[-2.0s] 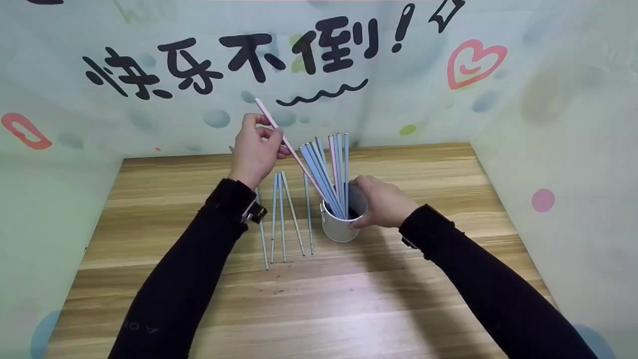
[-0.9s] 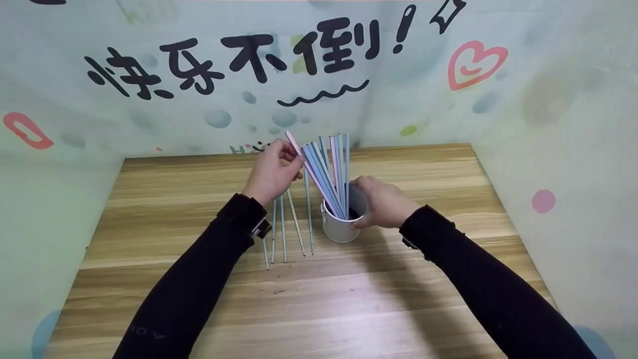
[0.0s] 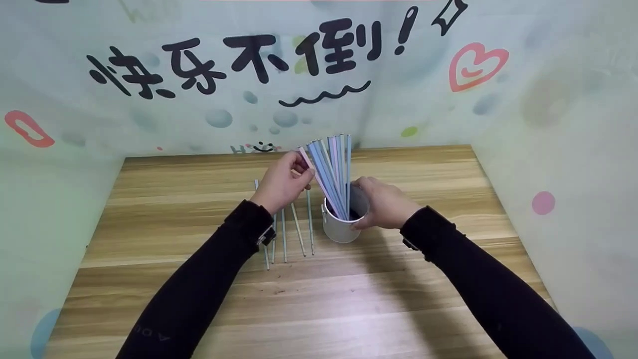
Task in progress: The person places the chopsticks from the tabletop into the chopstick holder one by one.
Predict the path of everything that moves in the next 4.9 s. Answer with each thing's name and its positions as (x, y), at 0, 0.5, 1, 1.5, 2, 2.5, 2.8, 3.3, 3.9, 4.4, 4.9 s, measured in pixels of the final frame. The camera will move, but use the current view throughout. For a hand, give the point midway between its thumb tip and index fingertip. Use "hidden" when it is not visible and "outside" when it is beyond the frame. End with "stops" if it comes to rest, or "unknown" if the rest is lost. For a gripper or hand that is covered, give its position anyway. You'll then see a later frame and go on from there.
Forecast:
blue chopstick: (265, 247) (265, 247) (265, 247) (265, 247) (265, 247) (261, 224) (261, 224) (256, 226) (245, 227) (239, 214) (233, 184)
left hand: (310, 163) (310, 167) (279, 163) (248, 174) (251, 185) (255, 186) (255, 191) (252, 192) (248, 192) (236, 175) (215, 144)

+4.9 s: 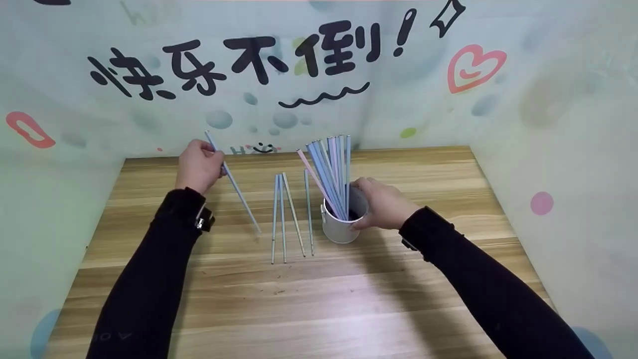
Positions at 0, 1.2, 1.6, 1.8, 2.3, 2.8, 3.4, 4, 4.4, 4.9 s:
blue chopstick: (234, 183) (273, 147) (285, 149) (290, 152) (302, 165) (311, 176) (318, 184) stops
left hand: (215, 145) (249, 109) (260, 111) (267, 114) (279, 125) (290, 143) (303, 159) (306, 164) (291, 167) (268, 175)

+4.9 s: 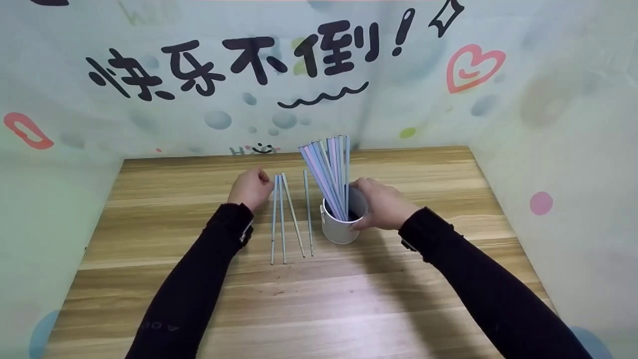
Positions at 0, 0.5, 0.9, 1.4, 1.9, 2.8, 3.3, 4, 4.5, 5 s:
blue chopstick: (273, 220) (273, 220) (274, 220) (272, 220) (261, 223) (243, 190) (240, 166) (261, 144) (283, 146) (300, 159)
left hand: (268, 176) (267, 183) (268, 188) (268, 190) (264, 194) (236, 153) (227, 131) (244, 109) (265, 110) (280, 120)

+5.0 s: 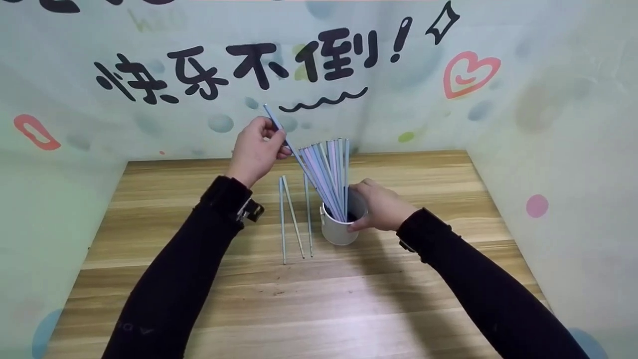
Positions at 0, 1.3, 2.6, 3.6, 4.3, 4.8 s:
blue chopstick: (300, 162) (319, 185) stops
blue chopstick: (282, 220) (282, 220) (282, 220) (283, 221) (280, 221) (267, 226)
left hand: (281, 123) (308, 162) (278, 174) (275, 187) (274, 191) (269, 193)

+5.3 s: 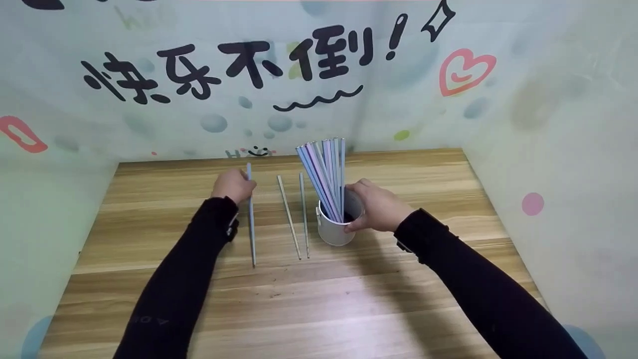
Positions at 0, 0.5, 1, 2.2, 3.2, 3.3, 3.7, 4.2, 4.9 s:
blue chopstick: (251, 214) (239, 191) (247, 168) (285, 154) (311, 179) (312, 181) (315, 185) stops
left hand: (249, 180) (223, 150) (228, 130) (262, 116) (291, 147) (293, 149) (299, 159) (303, 164) (291, 167)

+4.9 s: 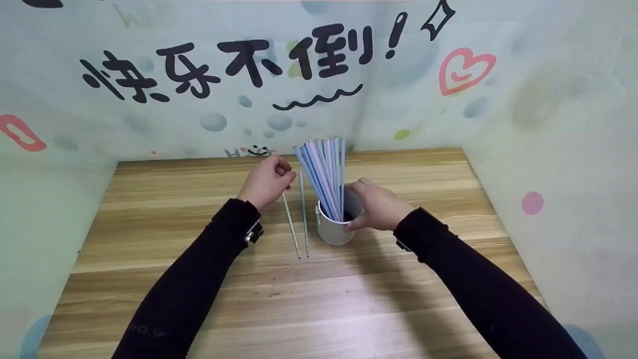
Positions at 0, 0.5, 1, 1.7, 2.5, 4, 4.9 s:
pale green chopstick: (289, 216) (289, 216) (289, 216) (290, 216) (270, 225) (256, 170) (280, 154)
left hand: (290, 166) (274, 174) (276, 184) (279, 185) (268, 191) (239, 134) (258, 118)

